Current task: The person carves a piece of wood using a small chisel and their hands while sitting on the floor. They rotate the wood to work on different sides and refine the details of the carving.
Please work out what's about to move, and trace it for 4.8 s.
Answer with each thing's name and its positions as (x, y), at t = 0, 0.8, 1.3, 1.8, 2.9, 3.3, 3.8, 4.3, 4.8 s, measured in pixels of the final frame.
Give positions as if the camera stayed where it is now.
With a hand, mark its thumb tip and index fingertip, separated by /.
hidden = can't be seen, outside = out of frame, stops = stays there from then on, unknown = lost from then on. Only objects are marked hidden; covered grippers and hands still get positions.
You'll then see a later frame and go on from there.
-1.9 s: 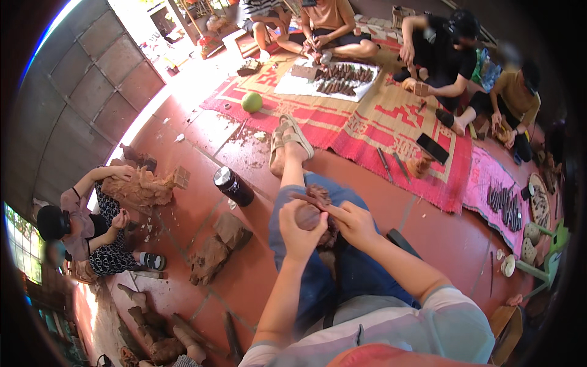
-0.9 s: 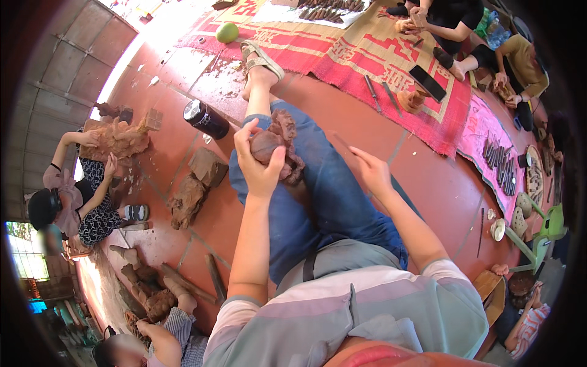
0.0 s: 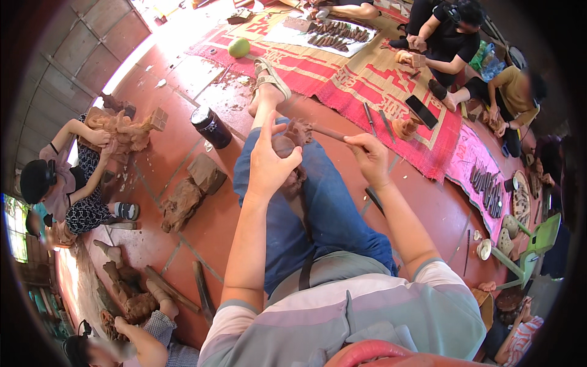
carved reddish-brown wooden statue: (290, 152) (291, 159) (290, 155) (287, 156) (286, 156) (285, 155) (285, 156) (284, 157) (285, 166)
brown stick-shaped sanding tool: (328, 133) (300, 136) (295, 132) (342, 142) (339, 137) (307, 137) (281, 133) (307, 125) (332, 119)
left hand: (297, 150)/(272, 113) (298, 152)/(282, 140) (296, 148)/(276, 137) (295, 149)/(275, 137) (293, 148)/(275, 138) (293, 147)/(275, 137) (294, 147)/(274, 137) (292, 148)/(273, 138) (285, 157)/(271, 139)
right hand: (351, 146)/(351, 142) (317, 147)/(320, 140) (318, 142)/(320, 138) (364, 151)/(362, 151) (358, 149)/(358, 147) (330, 149)/(330, 145) (311, 135)/(310, 130) (333, 130)/(332, 126) (362, 128)/(360, 124)

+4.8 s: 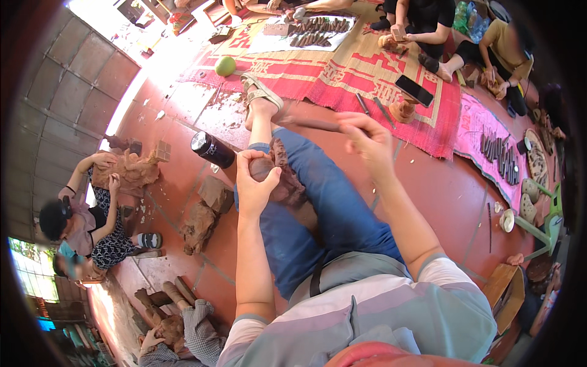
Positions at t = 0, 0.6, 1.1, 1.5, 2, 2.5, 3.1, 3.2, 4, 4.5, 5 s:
carved reddish-brown wooden statue: (280, 177) (280, 177) (284, 174) (281, 177) (282, 175) (282, 176) (281, 172) (281, 172) (281, 172) (288, 187) (265, 162)
brown stick-shaped sanding tool: (312, 123) (263, 152) (272, 145) (258, 146) (260, 139) (293, 131) (371, 172) (377, 175) (361, 176) (359, 181) (331, 176)
left hand: (278, 169)/(260, 155) (272, 173)/(260, 155) (275, 171)/(262, 152) (271, 169)/(259, 150) (274, 169)/(260, 148) (272, 172)/(261, 150) (288, 221)/(279, 203) (303, 239)/(302, 229) (337, 220)/(332, 201) (290, 154)/(288, 132) (228, 120)/(225, 118)
right hand: (344, 125)/(342, 121) (303, 148)/(301, 144) (297, 148)/(294, 147) (286, 156)/(289, 152) (290, 145)/(290, 142) (319, 140)/(315, 137) (385, 176)/(381, 172) (386, 178)/(379, 173) (373, 180)/(358, 179) (362, 184)/(356, 178) (342, 187)/(338, 179)

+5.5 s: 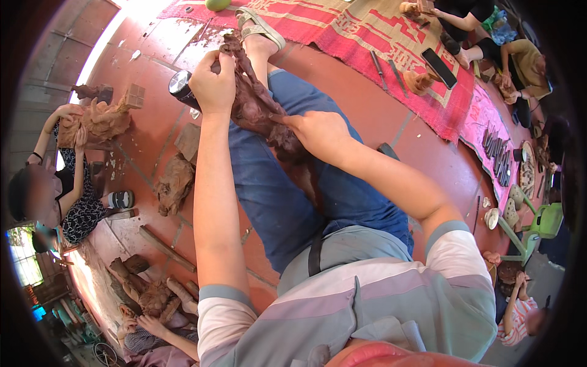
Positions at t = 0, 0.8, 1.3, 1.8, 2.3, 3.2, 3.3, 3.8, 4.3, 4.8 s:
carved reddish-brown wooden statue: (258, 108) (272, 122) (283, 127) (291, 130) (284, 133) (277, 127) (282, 128) (285, 119) (282, 124) (276, 124)
brown stick-shaped sanding tool: (279, 119) (306, 125) (374, 125) (326, 133) (321, 153) (285, 143) (314, 145) (295, 137) (268, 108) (246, 101)
left hand: (225, 54)/(225, 53) (239, 77)/(236, 75) (284, 114)/(252, 85) (300, 146)/(272, 97) (293, 151)/(264, 109) (297, 138)/(271, 113) (299, 134)/(272, 108) (297, 134)/(272, 112) stops
right hand: (297, 125)/(288, 122) (320, 144)/(315, 129) (382, 140)/(377, 127) (349, 156)/(343, 137) (335, 171)/(334, 158) (304, 154)/(300, 144) (331, 163)/(328, 155) (317, 151)/(308, 137) (295, 133)/(284, 113) (282, 119)/(268, 103)

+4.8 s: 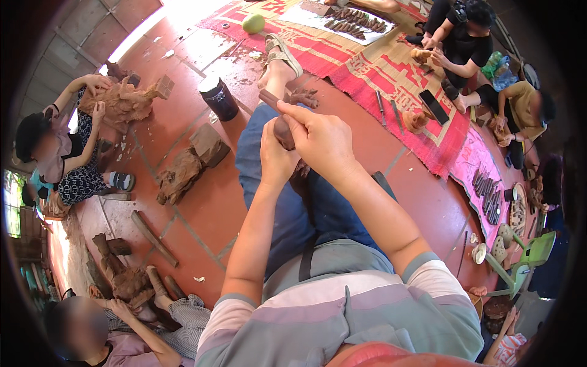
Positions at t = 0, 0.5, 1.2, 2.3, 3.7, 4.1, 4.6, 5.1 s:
carved reddish-brown wooden statue: (287, 135) (296, 134) (294, 132) (308, 121) (301, 131) (298, 119) (291, 120) (297, 129)
brown stick-shaped sanding tool: (271, 101) (297, 118) (274, 98) (267, 120) (308, 143) (263, 122) (268, 132) (297, 114)
left hand: (305, 142)/(288, 123) (303, 143)/(288, 120) (303, 145)/(286, 123) (312, 133)/(301, 117) (311, 141)/(292, 120) (312, 135)/(303, 119) (302, 131)/(292, 121) (310, 139)/(293, 121)
right hand: (296, 121)/(287, 107) (318, 140)/(310, 124) (295, 119)/(288, 103) (296, 142)/(282, 126) (329, 159)/(319, 147) (292, 144)/(276, 131) (301, 146)/(285, 137) (309, 119)/(301, 106)

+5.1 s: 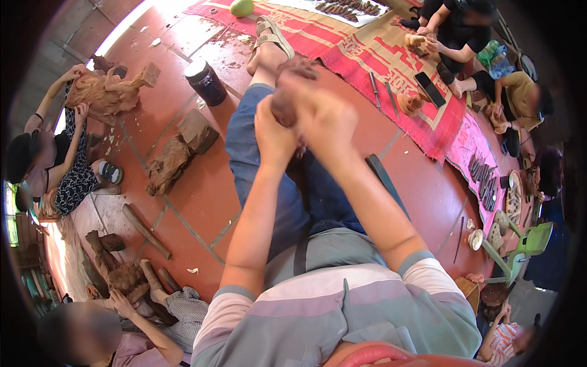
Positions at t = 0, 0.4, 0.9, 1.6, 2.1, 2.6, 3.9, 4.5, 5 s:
carved reddish-brown wooden statue: (287, 110) (298, 115) (290, 113) (284, 124) (266, 127) (252, 135) (256, 108) (252, 128) (251, 149)
brown stick-shaped sanding tool: (286, 92) (350, 93) (270, 83) (344, 118) (331, 156) (346, 146) (334, 140) (313, 129) (309, 131)
left hand: (301, 119)/(283, 101) (308, 124)/(287, 95) (312, 118)/(283, 91) (291, 117)/(279, 84) (236, 92)/(245, 83) (211, 182)/(196, 168) (215, 51)/(199, 60) (234, 86)/(198, 79) (209, 134)/(188, 142)
right hand: (299, 96)/(291, 83) (354, 111)/(356, 102) (287, 102)/(299, 95) (355, 134)/(355, 130) (342, 166)/(340, 168) (353, 159)/(347, 149) (337, 132)/(322, 134) (318, 120)/(303, 118) (312, 120)/(297, 120)

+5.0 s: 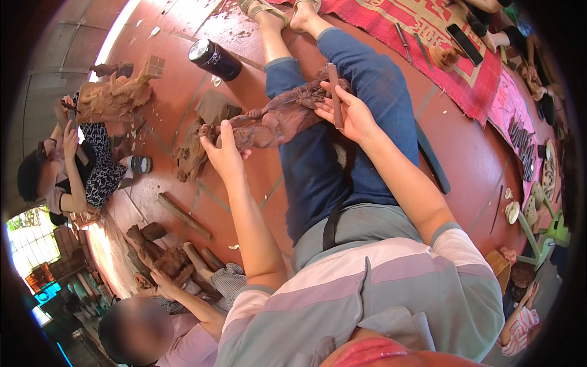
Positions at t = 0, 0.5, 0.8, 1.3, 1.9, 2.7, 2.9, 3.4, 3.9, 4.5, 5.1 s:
carved reddish-brown wooden statue: (275, 122) (286, 133) (297, 140) (298, 135) (324, 139) (310, 120) (327, 125) (316, 123) (325, 130) (327, 136) (325, 137)
brown stick-shaped sanding tool: (336, 96) (322, 96) (334, 106) (318, 132) (342, 132) (321, 113) (330, 106) (330, 100) (336, 124) (340, 139) (339, 151)
left hand: (224, 120)/(206, 130) (230, 146)/(250, 150) (247, 162)/(269, 165) (256, 166)/(228, 147) (295, 184)/(282, 154) (308, 184)/(293, 172) (318, 198)/(291, 174) (324, 194)/(300, 173) (347, 205)/(318, 175) (336, 215)/(319, 188) (337, 212)/(320, 184)
right hand: (337, 85)/(321, 85) (321, 84)/(308, 86) (333, 97)/(321, 98) (327, 143)/(321, 129) (351, 139)/(344, 127) (332, 119)/(329, 110) (341, 113)/(337, 104) (340, 102)/(341, 98) (342, 128)/(343, 125) (344, 145)/(343, 142) (344, 151)/(344, 148)

